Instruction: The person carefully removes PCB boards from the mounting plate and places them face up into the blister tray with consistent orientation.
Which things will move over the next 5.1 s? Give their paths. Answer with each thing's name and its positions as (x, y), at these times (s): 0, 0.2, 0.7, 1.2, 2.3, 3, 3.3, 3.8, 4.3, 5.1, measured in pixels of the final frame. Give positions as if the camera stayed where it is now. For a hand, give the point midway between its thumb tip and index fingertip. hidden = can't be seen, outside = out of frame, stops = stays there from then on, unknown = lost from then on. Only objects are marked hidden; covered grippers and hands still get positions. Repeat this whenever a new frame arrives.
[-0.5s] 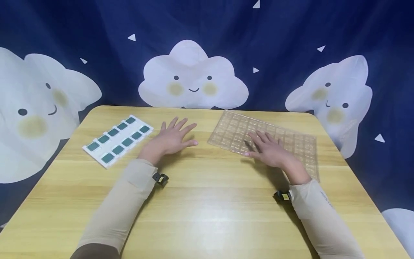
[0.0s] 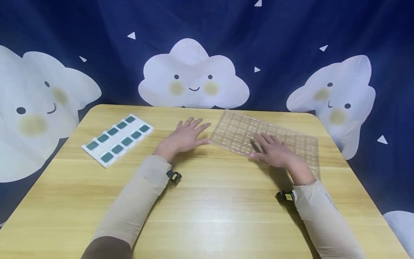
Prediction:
clear plastic blister tray: (267, 142) (267, 142) (267, 142) (264, 143) (262, 141) (262, 141) (261, 142) (258, 146) (256, 149) (253, 156)
left hand: (209, 131) (215, 132) (221, 143) (221, 148) (235, 146) (234, 148) (233, 150) unknown
right hand: (252, 144) (253, 145) (253, 148) (252, 149) (260, 151) stops

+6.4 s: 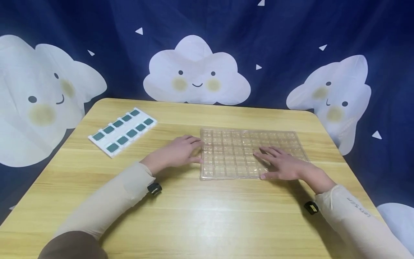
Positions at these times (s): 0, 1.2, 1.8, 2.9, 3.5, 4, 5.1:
white mounting plate with green boards: (123, 132) (123, 132) (123, 132) (124, 133) (131, 138) (137, 140) (151, 144)
small green square PCB: (135, 113) (135, 113) (134, 112) (137, 114) (145, 118) (152, 122) (169, 129)
left hand: (202, 152) (146, 135) (135, 133) (129, 137) (134, 142) (138, 146) (150, 154)

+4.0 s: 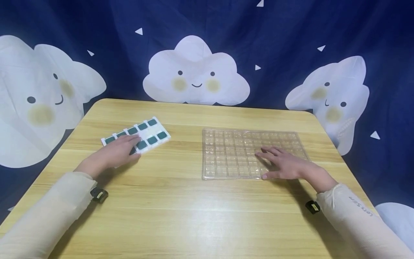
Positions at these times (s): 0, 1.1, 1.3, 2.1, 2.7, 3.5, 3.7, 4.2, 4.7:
white mounting plate with green boards: (136, 140) (151, 144) (152, 145) (151, 146) (151, 147) (150, 147) (150, 147) (150, 147) (154, 148)
small green square PCB: (152, 122) (169, 130) (170, 131) (170, 131) (169, 131) (169, 131) (169, 131) (169, 131) (174, 133)
left hand: (138, 147) (149, 155) (150, 156) (136, 159) (135, 161) (138, 158) (138, 158) (138, 158) (142, 159)
right hand: (259, 165) (259, 164) (257, 162) (224, 153) (197, 149) (171, 147) (167, 149) (168, 151) (171, 154)

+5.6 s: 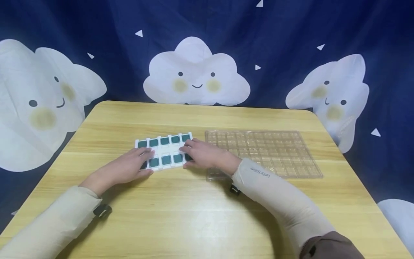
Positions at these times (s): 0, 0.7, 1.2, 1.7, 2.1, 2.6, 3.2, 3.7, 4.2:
clear plastic blister tray: (259, 153) (259, 153) (264, 153) (269, 153) stops
white mounting plate with green boards: (165, 152) (174, 155) (182, 154) (187, 156) stops
small green square PCB: (186, 137) (196, 142) (203, 143) (209, 145) stops
right hand: (179, 159) (188, 164) (195, 164) (202, 165) (203, 164) (202, 161) (198, 145) (201, 140) (203, 143)

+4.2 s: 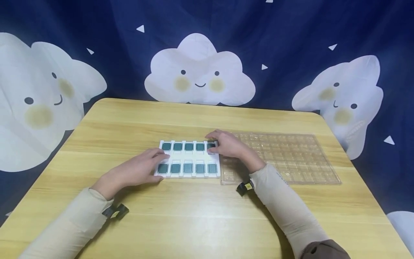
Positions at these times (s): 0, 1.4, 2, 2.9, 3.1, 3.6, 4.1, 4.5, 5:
small green square PCB: (212, 145) (213, 146) (212, 146) (214, 146) (215, 144) (222, 141) (229, 136) (231, 132) (229, 132)
right hand: (205, 145) (208, 148) (207, 148) (209, 146) (210, 145) (218, 141) (226, 137) (228, 133) (226, 134)

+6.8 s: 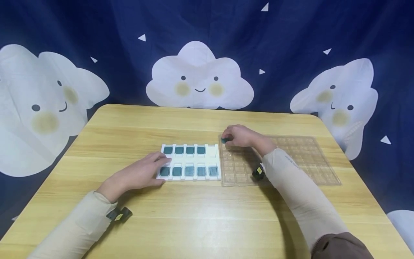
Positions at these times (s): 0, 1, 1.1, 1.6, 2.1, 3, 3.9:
right hand: (223, 142) (219, 142) (218, 142) (217, 148) (215, 159) (212, 172) (211, 173)

